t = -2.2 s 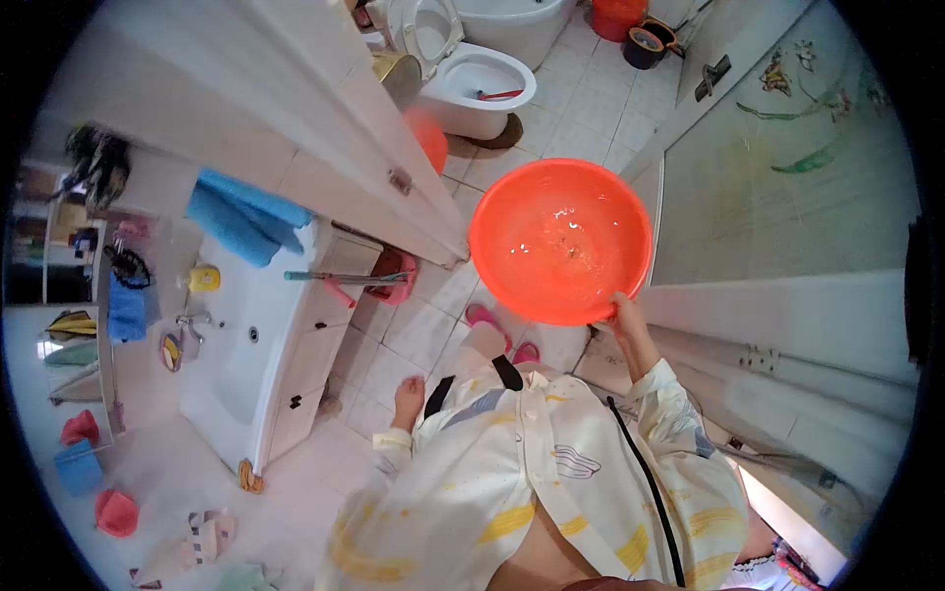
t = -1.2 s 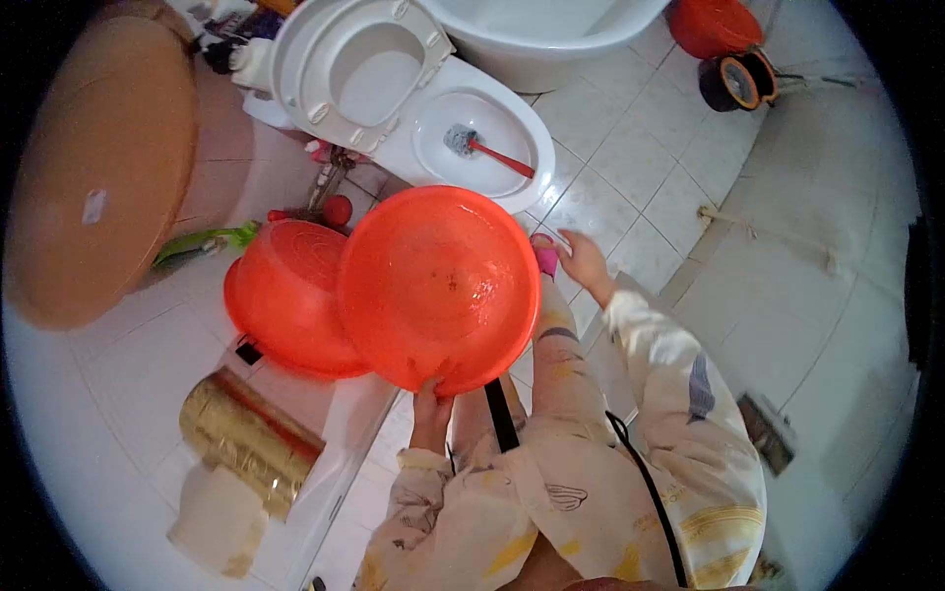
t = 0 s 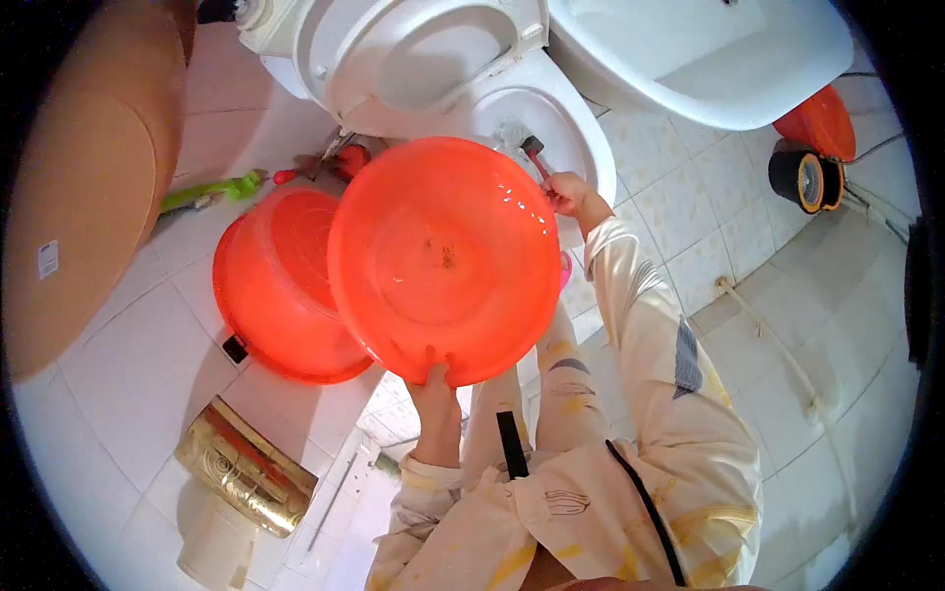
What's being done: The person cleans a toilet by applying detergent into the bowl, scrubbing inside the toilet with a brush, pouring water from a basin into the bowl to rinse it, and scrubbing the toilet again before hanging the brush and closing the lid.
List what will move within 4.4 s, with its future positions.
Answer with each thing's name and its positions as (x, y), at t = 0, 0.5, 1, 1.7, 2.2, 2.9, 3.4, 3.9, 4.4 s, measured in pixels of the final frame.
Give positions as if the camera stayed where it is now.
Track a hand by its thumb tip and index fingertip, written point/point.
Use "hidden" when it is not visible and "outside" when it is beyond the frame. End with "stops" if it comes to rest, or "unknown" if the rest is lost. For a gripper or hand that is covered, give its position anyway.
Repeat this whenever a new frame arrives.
orange plastic basin: (444, 262) (459, 247) (459, 242) (535, 193) (462, 251) (487, 234) (538, 301) (464, 344) (672, 249)
red-handled toilet brush: (539, 164) (539, 167) (592, 192) (615, 254) (614, 248) (599, 245) (582, 255) (573, 252) (653, 274)
left hand: (447, 362)/(410, 340) (458, 353)/(416, 329) (453, 322)/(417, 308) (535, 243)/(514, 222) (469, 321)/(450, 302) (447, 289)/(412, 256) (471, 315)/(467, 289) (408, 365)/(367, 355) (513, 376)/(443, 321)
right hand: (542, 184)/(539, 182) (538, 177)/(536, 185) (613, 225)/(615, 220) (640, 285)/(632, 283) (639, 282)/(630, 282) (623, 284)/(614, 282) (570, 262)/(567, 263) (580, 314)/(586, 302) (668, 327)/(672, 306)

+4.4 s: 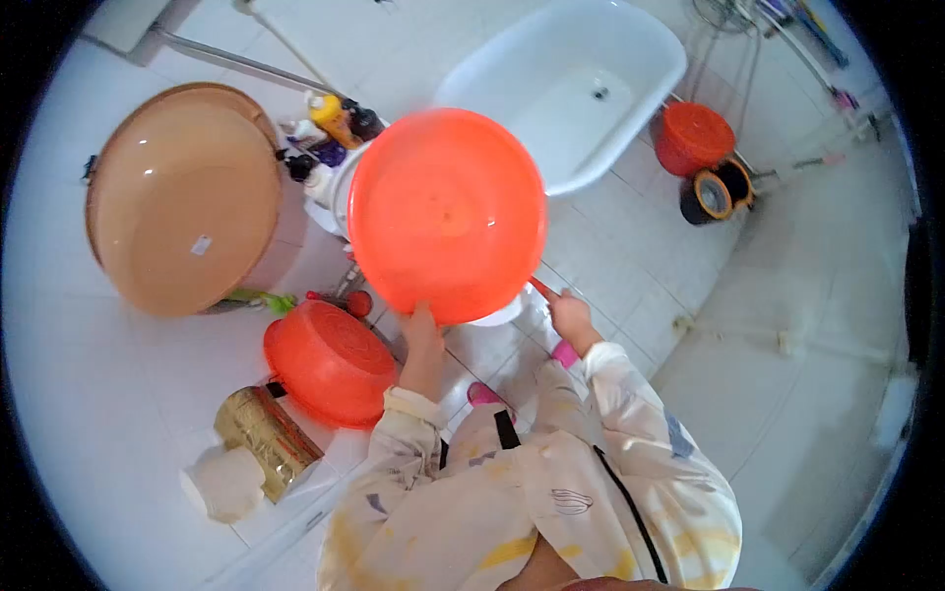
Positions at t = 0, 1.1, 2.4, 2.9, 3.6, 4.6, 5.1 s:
orange plastic basin: (447, 216) (473, 48) (413, 18) (420, 24) (408, 39) stops
red-handled toilet brush: (542, 290) (672, 190) (690, 144) (683, 138) (677, 174) (494, 262) (413, 288)
left hand: (424, 298)/(396, 287) (432, 18)/(428, 24) outside outside (395, 168)/(391, 158) (360, 177)/(346, 163) (420, 357)/(407, 347)
right hand: (550, 306)/(548, 293) (687, 201)/(687, 199) (705, 152)/(705, 152) (700, 146)/(700, 146) (691, 181)/(692, 178) (524, 275)/(521, 268) (438, 284)/(433, 277)

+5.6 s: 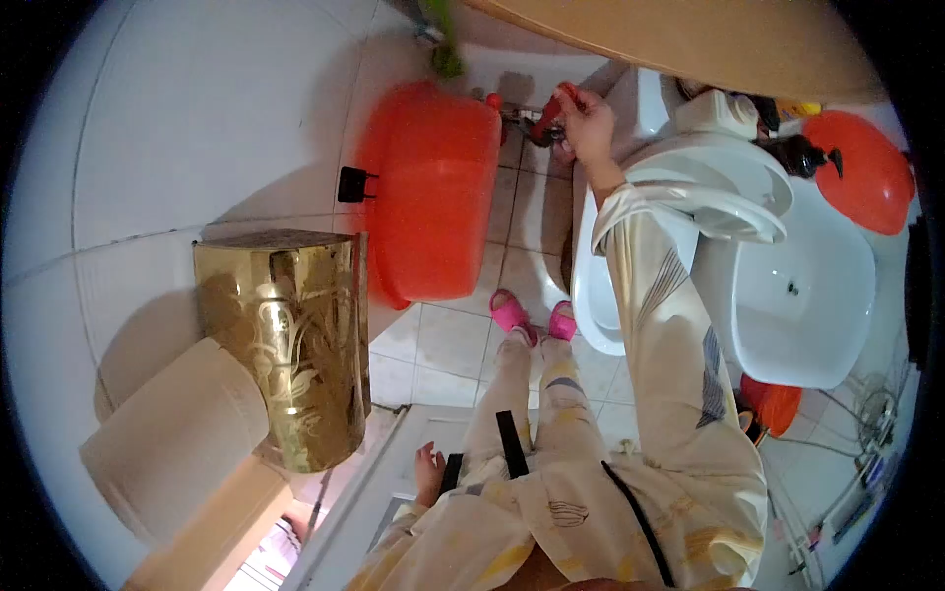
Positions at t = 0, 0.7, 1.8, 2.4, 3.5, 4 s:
red-handled toilet brush: (549, 114) (671, 315) (669, 329) (655, 333) (652, 333) (647, 311)
left hand: (439, 454)/(432, 443) (671, 276)/(685, 248) (704, 138)/(699, 119) (726, 145)/(713, 116) (725, 144)/(719, 108) (738, 150)/(735, 125)
right hand: (560, 94)/(562, 92) (691, 349)/(692, 344) (670, 346)/(669, 345) (654, 359)/(655, 354) (647, 361)/(650, 359) (639, 339)/(644, 331)

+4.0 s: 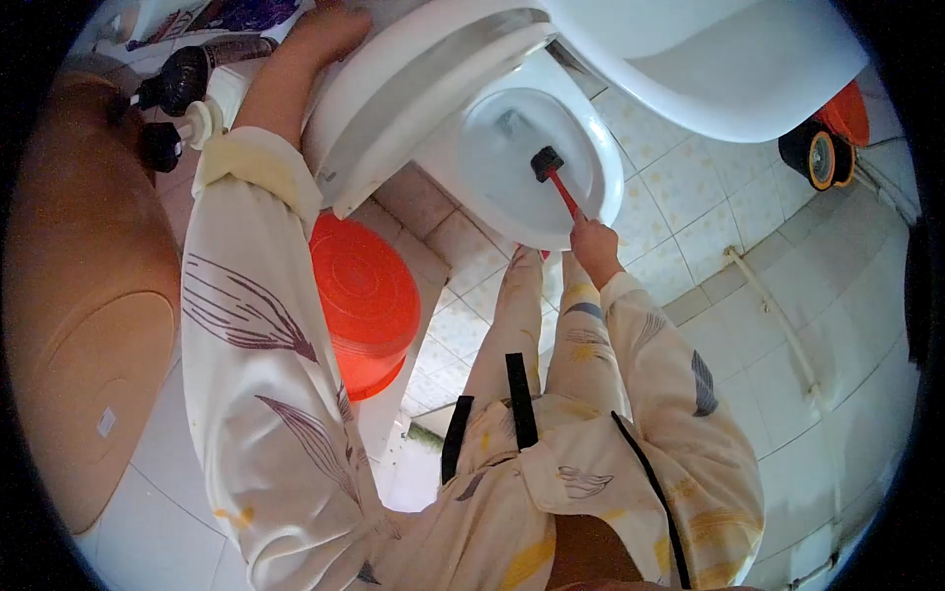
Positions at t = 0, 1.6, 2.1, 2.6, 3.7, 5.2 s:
red-handled toilet brush: (563, 191) hidden hidden hidden (638, 244) (594, 256)

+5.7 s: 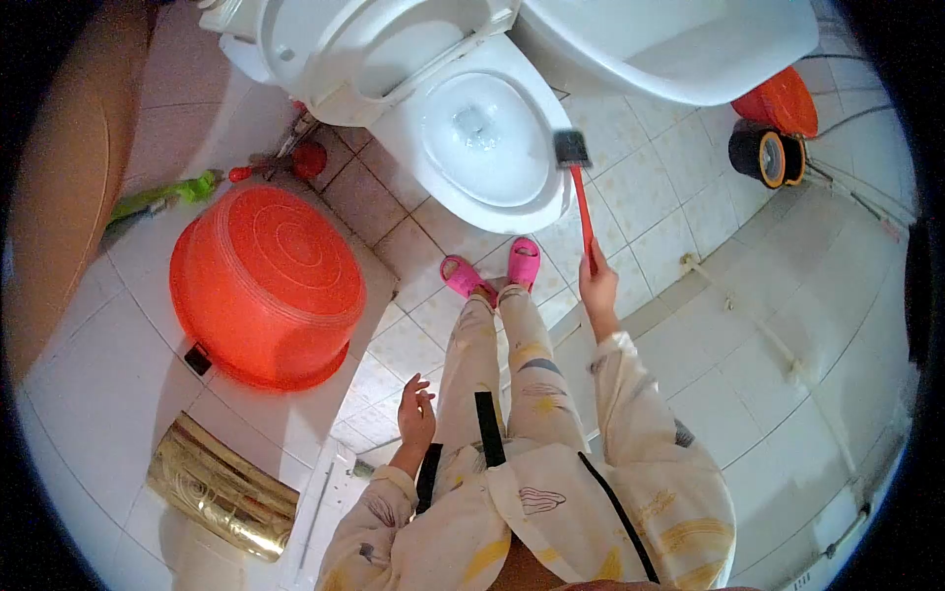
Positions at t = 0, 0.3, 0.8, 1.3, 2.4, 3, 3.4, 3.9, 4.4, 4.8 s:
red-handled toilet brush: (580, 198) (532, 112) (474, 132) (435, 168) (495, 165) (506, 181) (393, 246) (159, 229) (169, 169) (152, 177)
left hand: (425, 393)/(420, 376) (433, 400)/(426, 387) (432, 414)/(425, 403) (439, 422)/(433, 411) (441, 428)/(434, 418) (442, 450)/(437, 442) (428, 470)/(425, 463) (441, 469)/(438, 463) (481, 453)/(480, 449) (484, 449)/(483, 445)
right hand: (586, 257)/(595, 239) (546, 161)/(552, 142) (501, 176)/(507, 157) (473, 208)/(474, 189) (517, 182)/(517, 172) (556, 214)/(553, 206) (464, 244)/(461, 236) (152, 194)/(154, 185) (145, 151)/(147, 139) (124, 168)/(125, 155)

